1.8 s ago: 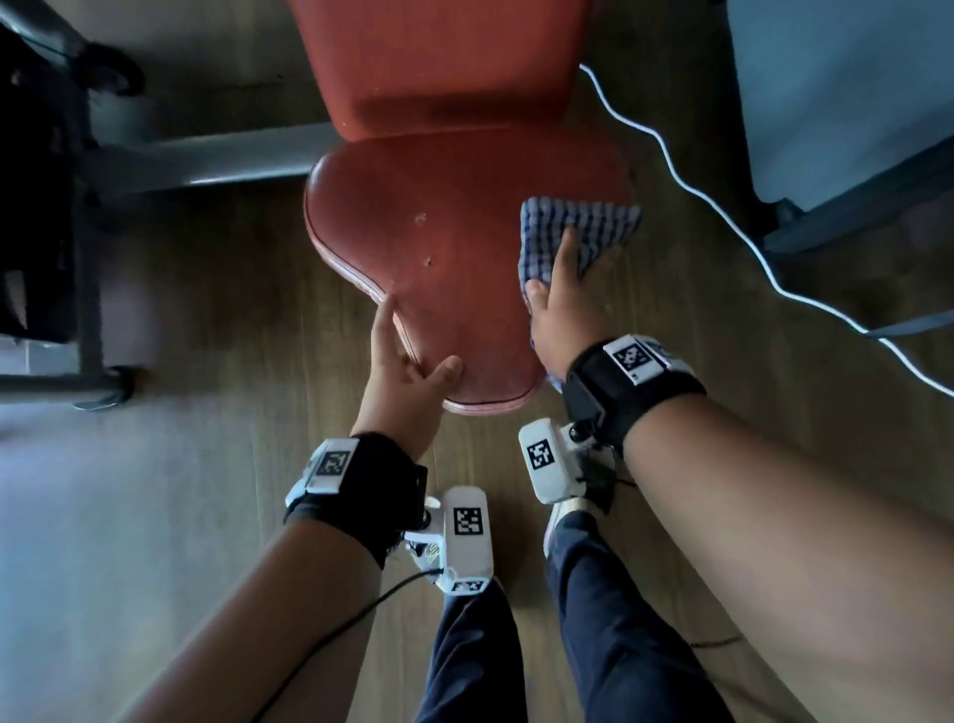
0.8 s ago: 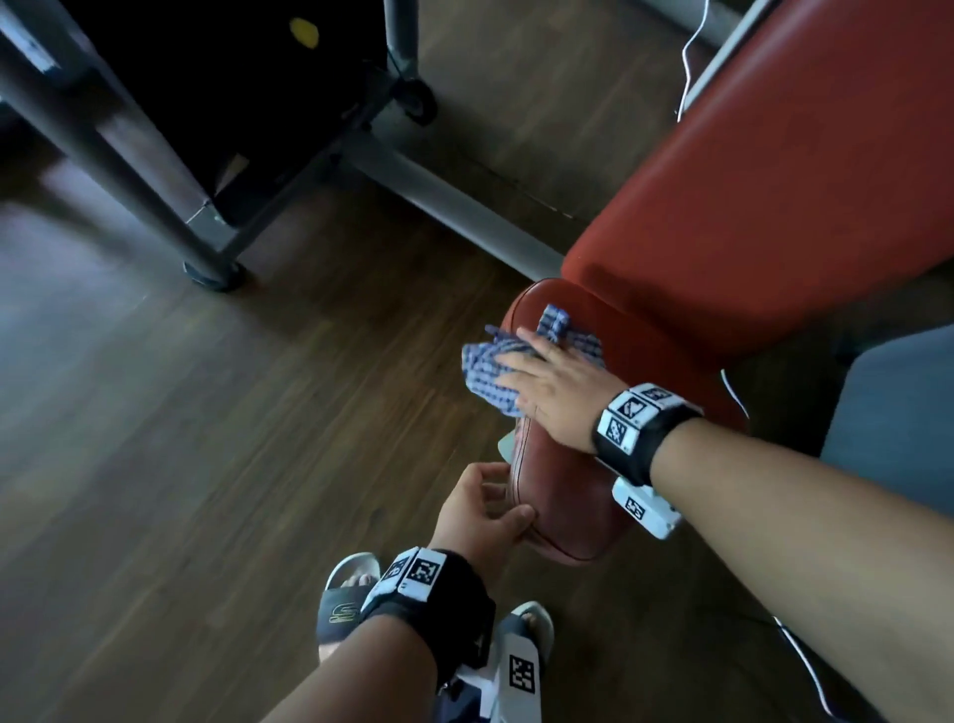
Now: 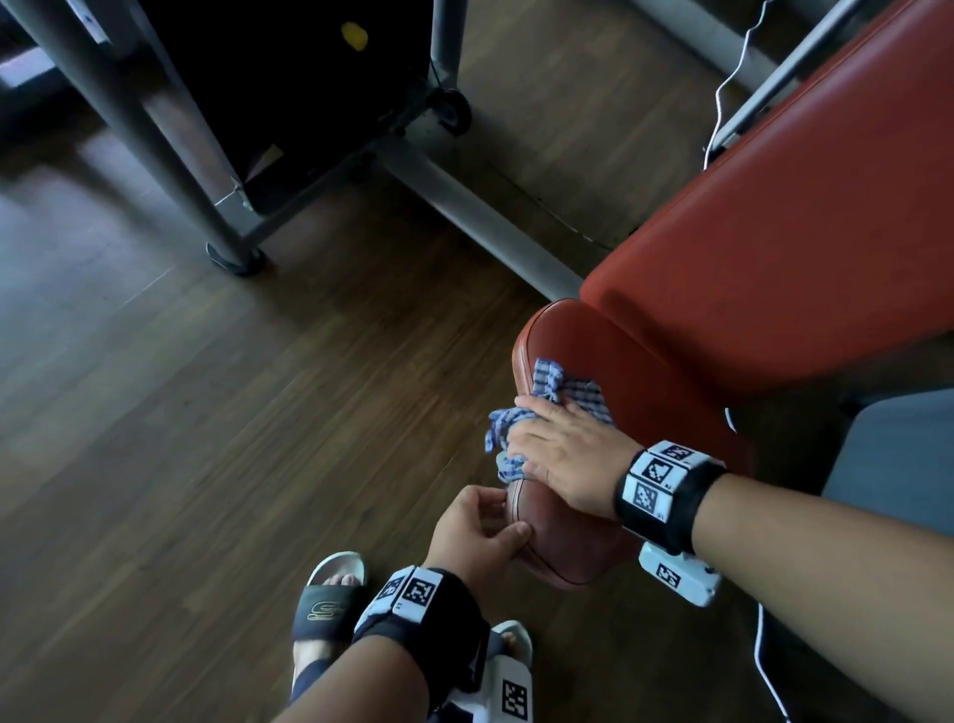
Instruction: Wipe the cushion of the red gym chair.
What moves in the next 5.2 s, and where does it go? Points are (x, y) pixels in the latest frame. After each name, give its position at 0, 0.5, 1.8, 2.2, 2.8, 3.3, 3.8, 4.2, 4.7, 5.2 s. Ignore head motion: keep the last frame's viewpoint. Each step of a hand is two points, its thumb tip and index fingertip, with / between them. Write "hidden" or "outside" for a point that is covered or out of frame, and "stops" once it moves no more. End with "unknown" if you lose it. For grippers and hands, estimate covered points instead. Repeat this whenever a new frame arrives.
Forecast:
blue and white checkered cloth: (540, 410) (540, 401) (530, 310) (529, 315) (538, 312) (537, 316) (575, 324) (608, 345) (645, 371) (729, 445)
left hand: (525, 529)/(507, 503) (527, 529)/(507, 503) (528, 529)/(510, 510) (527, 535)/(509, 513) (529, 532)/(511, 497) (549, 519)/(536, 446) (543, 520)/(535, 450) stops
right hand: (529, 461)/(514, 450) (530, 450)/(518, 436) (527, 343)/(516, 330) (527, 349)/(517, 336) (537, 328)/(532, 313) (527, 344)/(512, 334) (573, 320)/(570, 301) (603, 343)/(611, 323) (638, 369)/(650, 361) (682, 467)/(721, 438)

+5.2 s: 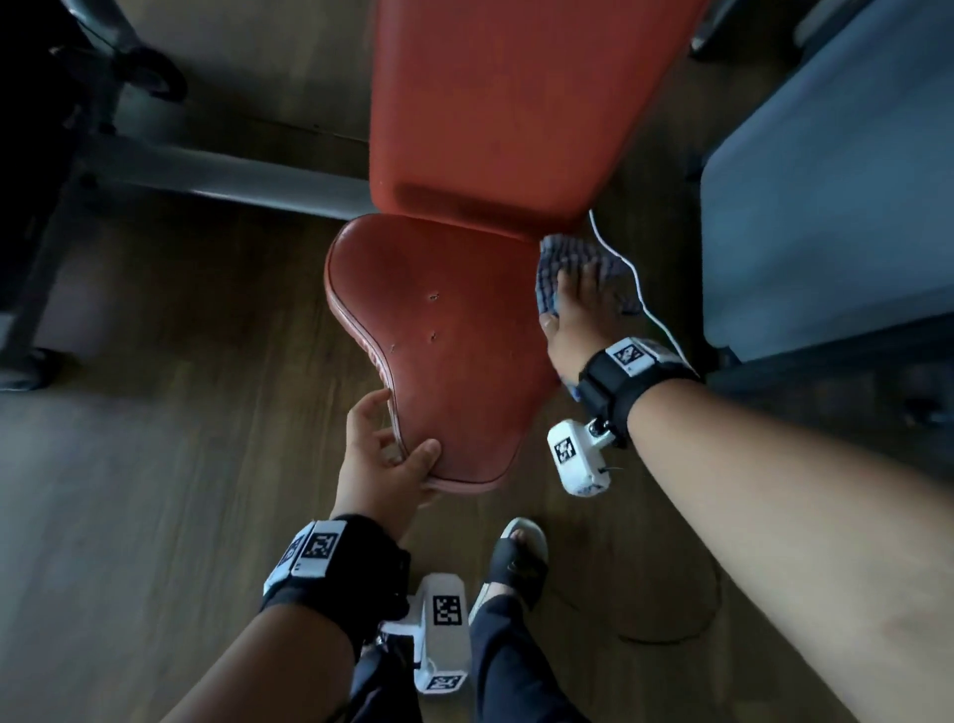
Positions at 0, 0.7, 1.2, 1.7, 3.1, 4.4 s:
blue and white checkered cloth: (574, 273) (495, 341) (407, 318) (387, 339) (423, 326) (510, 323)
left hand: (433, 443)/(393, 391) (429, 450)/(396, 395) (430, 462)/(397, 428) (429, 465)/(399, 435) (425, 461)/(395, 434) (433, 429)/(397, 430)
right hand: (546, 317)/(567, 270) (489, 404)/(481, 352) (447, 361)/(399, 329) (430, 379)/(375, 357) (440, 380)/(412, 334) (487, 380)/(483, 329)

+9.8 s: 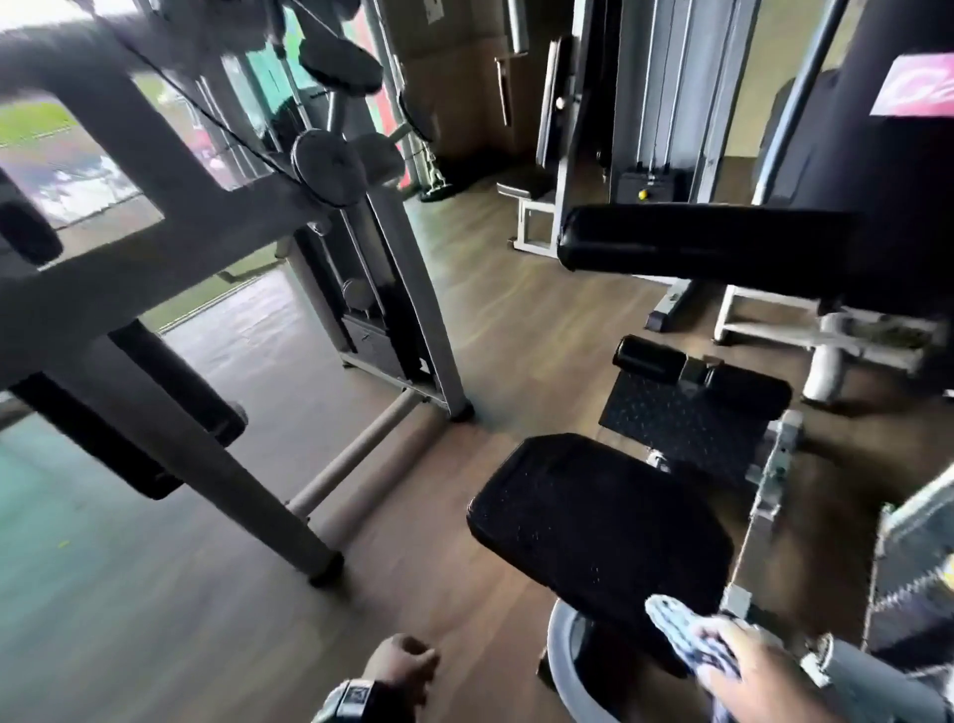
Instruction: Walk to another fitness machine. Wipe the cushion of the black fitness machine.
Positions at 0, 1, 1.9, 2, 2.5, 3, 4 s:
blue and white checkered cloth: hidden (580, 508) (593, 521) (593, 521) (562, 507) (559, 511) (515, 470)

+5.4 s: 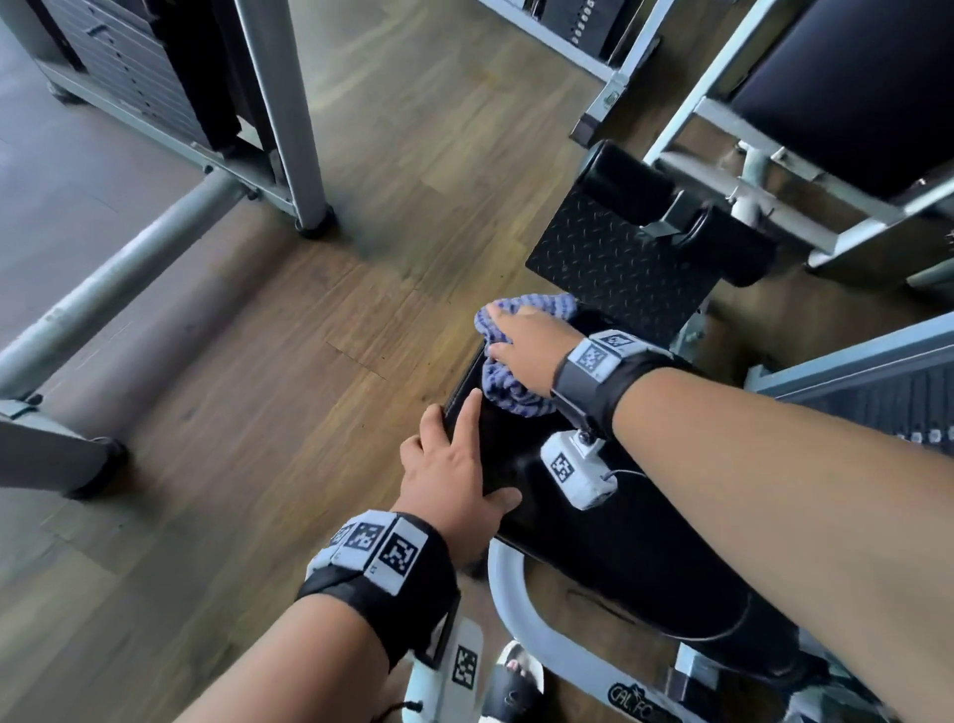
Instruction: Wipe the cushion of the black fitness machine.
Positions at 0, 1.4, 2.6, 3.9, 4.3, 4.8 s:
blue and white checkered cloth: (516, 346) (734, 450) (573, 403) (610, 469) (549, 452) (753, 606)
left hand: (513, 487)/(473, 387) (506, 485)/(474, 389) (441, 479)/(444, 429) (433, 476)/(440, 436) (432, 476)/(439, 444) (588, 526)/(603, 465)
right hand: (493, 343)/(495, 297) (699, 457)/(714, 416) (517, 418)/(540, 374) (552, 500)/(584, 440) (469, 508)/(507, 429) (693, 630)/(742, 569)

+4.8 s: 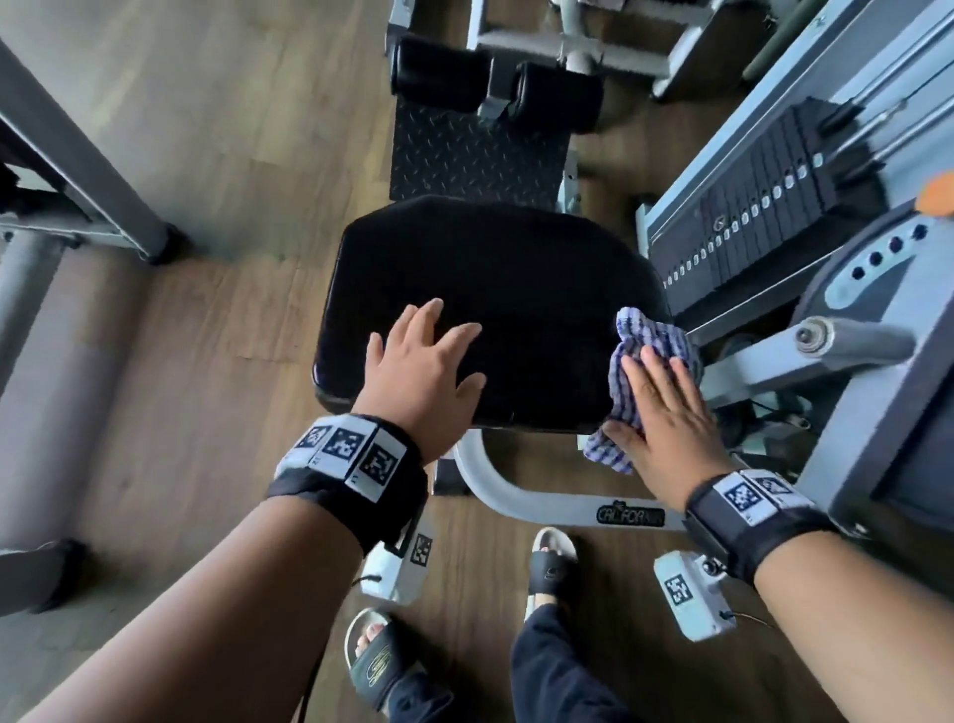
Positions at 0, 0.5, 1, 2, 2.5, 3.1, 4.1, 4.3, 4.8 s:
blue and white checkered cloth: (641, 376) (646, 372) (639, 330) (641, 335) (652, 325) (638, 273) (594, 379) (616, 371) (759, 202)
left hand: (477, 372)/(474, 319) (594, 351)/(563, 302) (586, 353)/(557, 300) (584, 354)/(556, 302) (584, 356)/(555, 303) (584, 353)/(553, 303) (565, 316)/(565, 310) (579, 303)/(584, 306) (710, 129)/(722, 125)
right hand: (602, 417)/(628, 354) (639, 362)/(686, 329) (640, 303)/(655, 311) (638, 342)/(660, 325) (642, 333)/(652, 331) (633, 276)/(640, 283) (624, 340)/(619, 312) (655, 320)/(642, 312) (832, 140)/(819, 92)

